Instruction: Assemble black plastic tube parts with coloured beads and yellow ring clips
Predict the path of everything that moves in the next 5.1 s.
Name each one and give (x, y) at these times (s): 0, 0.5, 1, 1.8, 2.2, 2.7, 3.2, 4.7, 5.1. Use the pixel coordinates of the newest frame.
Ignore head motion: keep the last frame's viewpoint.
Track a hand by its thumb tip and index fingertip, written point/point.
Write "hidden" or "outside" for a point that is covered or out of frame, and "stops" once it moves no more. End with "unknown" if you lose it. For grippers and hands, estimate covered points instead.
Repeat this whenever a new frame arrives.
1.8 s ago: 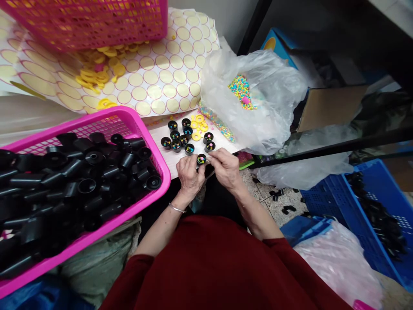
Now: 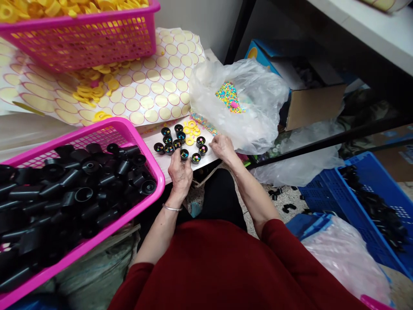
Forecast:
black plastic cup with beads: (184, 155) (183, 163) (181, 164) (187, 153) stops
black plastic cup with beads: (169, 149) (169, 149) (169, 149) (169, 149) (169, 149) (170, 148) (180, 162) (184, 164) (183, 166)
left hand: (189, 157)/(182, 148) (187, 164)/(183, 160) (186, 166)/(186, 164) (191, 157)/(186, 149) (178, 158)/(172, 151) (176, 151)/(167, 143) (185, 164)/(178, 159) (189, 167)/(184, 159) (186, 168)/(186, 161)
right hand: (212, 144)/(210, 146) (209, 147)/(205, 150) (184, 160)/(186, 164) unknown

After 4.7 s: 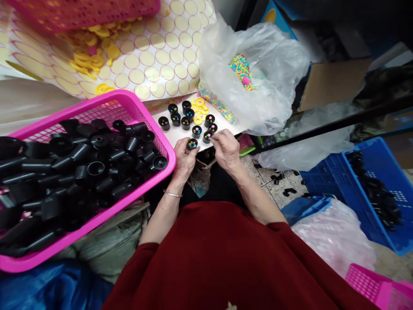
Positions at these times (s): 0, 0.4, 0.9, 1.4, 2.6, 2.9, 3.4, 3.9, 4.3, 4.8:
black plastic cup with beads: (192, 144) (191, 145) (189, 147) (191, 145) (206, 133) stops
black plastic cup with beads: (186, 123) (186, 123) (186, 123) (186, 123) (185, 123) (185, 125) (187, 135) stops
left hand: (197, 147)/(192, 139) (194, 148)/(194, 141) (196, 146)/(195, 144) (198, 147)/(189, 134) (192, 125)/(183, 117) (190, 127)/(185, 122) (192, 136)/(188, 131) stops
right hand: (212, 137)/(208, 140) (195, 142)/(194, 145) (189, 141)/(190, 146) (208, 144)/(213, 129) unknown

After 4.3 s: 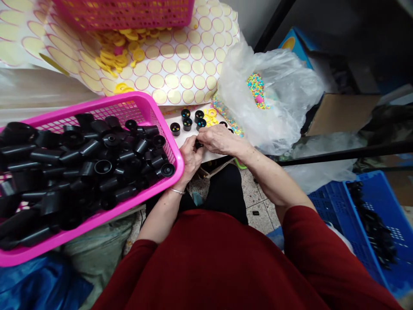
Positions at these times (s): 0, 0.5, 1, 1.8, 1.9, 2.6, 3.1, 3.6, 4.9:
left hand: (203, 146)/(203, 141) (203, 145)/(200, 140) (200, 141)/(194, 136) (201, 140)/(193, 133) (200, 140)/(193, 134) (205, 142)/(197, 136) stops
right hand: (204, 140)/(201, 143) (216, 117)/(213, 120) (212, 127)/(210, 123) (215, 119)/(210, 118) (213, 126)/(210, 122) (214, 120)/(211, 121) (214, 121)/(209, 121) (222, 114)/(215, 116) (217, 119)/(217, 122)

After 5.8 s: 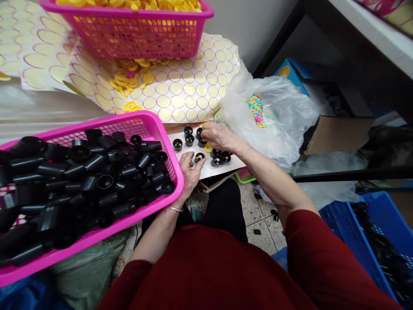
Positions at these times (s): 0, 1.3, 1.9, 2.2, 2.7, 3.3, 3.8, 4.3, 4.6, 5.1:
black plastic cup with beads: (199, 158) (199, 157) (200, 161) (202, 162) (202, 162) (202, 162) (202, 162) (202, 162) (202, 162) (195, 171)
yellow ring clip: hidden (210, 128) (222, 129) (233, 164) (213, 204) (200, 197) (210, 190) (211, 187) (216, 176) (203, 171)
pink basket of black tubes: (85, 188) (85, 188) (85, 188) (85, 188) (85, 188) (81, 181) (52, 175) stops
left hand: (204, 158)/(197, 154) (203, 160)/(200, 156) (203, 162)/(200, 158) (201, 172)/(196, 159) (211, 195)/(209, 197) (106, 204)/(110, 196) (157, 224)/(163, 213) (213, 184)/(208, 184) (202, 167)/(197, 159) (197, 174)/(200, 168)
right hand: (204, 138)/(204, 142) (216, 133)/(215, 132) (223, 129)/(226, 131) (241, 167)/(236, 164) (205, 210)/(203, 199) (199, 206)/(196, 190) (208, 198)/(207, 181) (206, 192)/(205, 184) (210, 182)/(211, 172) (199, 176)/(199, 167)

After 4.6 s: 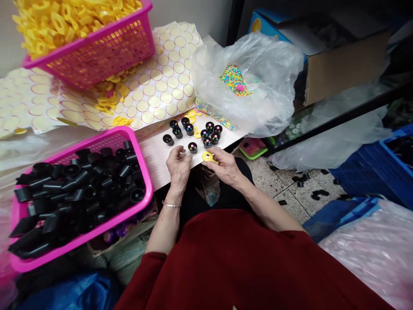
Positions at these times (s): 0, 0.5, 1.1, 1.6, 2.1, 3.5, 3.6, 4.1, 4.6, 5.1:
black plastic cup with beads: (192, 147) (190, 158) (187, 160) (191, 160) hidden hidden hidden (191, 160) (201, 169) hidden
yellow ring clip: (207, 156) (195, 156) (193, 157) (194, 156) (194, 159) (193, 159) (192, 159) (192, 155) (202, 164) (214, 172)
left hand: (194, 153)/(188, 148) (194, 161)/(194, 155) (190, 159)/(190, 154) (192, 153)/(194, 152) (192, 153)/(194, 153) (190, 148)/(192, 156) (190, 148)/(192, 156) (200, 162)/(194, 153) (204, 168)/(203, 164) (213, 175)/(215, 172)
right hand: (203, 163)/(202, 154) (192, 161)/(191, 154) (191, 160)/(189, 156) (191, 154)/(190, 151) (192, 151)/(193, 155) (189, 147)/(191, 155) (189, 147)/(192, 155) (193, 148)/(193, 154) (207, 171)/(202, 161) (210, 180)/(206, 167)

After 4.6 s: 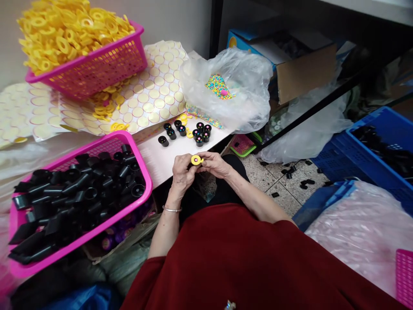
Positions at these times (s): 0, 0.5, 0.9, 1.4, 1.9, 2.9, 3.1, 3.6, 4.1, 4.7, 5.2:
black plastic cup with beads: (163, 141) (163, 141) (163, 141) (163, 141) (163, 141) (169, 147) (167, 146) (167, 146) (167, 146) (168, 146) (173, 149)
yellow ring clip: (196, 159) (207, 166) (208, 169) (207, 170) (207, 168) hidden hidden hidden hidden hidden hidden
left hand: (198, 163)/(197, 159) (206, 169)/(208, 167) (209, 171)/(209, 165) (208, 172)/(209, 166) (204, 170)/(208, 164) (173, 149)/(169, 146) (172, 149)/(169, 146) (173, 148)/(167, 145) (173, 148)/(167, 146) (174, 149)/(168, 146) (177, 153)/(173, 147)
right hand: (201, 163)/(196, 156) (204, 172)/(199, 162) (205, 176)/(202, 163) (204, 177)/(201, 165) (203, 174)/(197, 164) (202, 145)/(209, 147) (200, 145)/(210, 140) (202, 139)/(210, 136) (191, 115)/(190, 120) (196, 116)/(198, 121) (188, 149)/(186, 154)

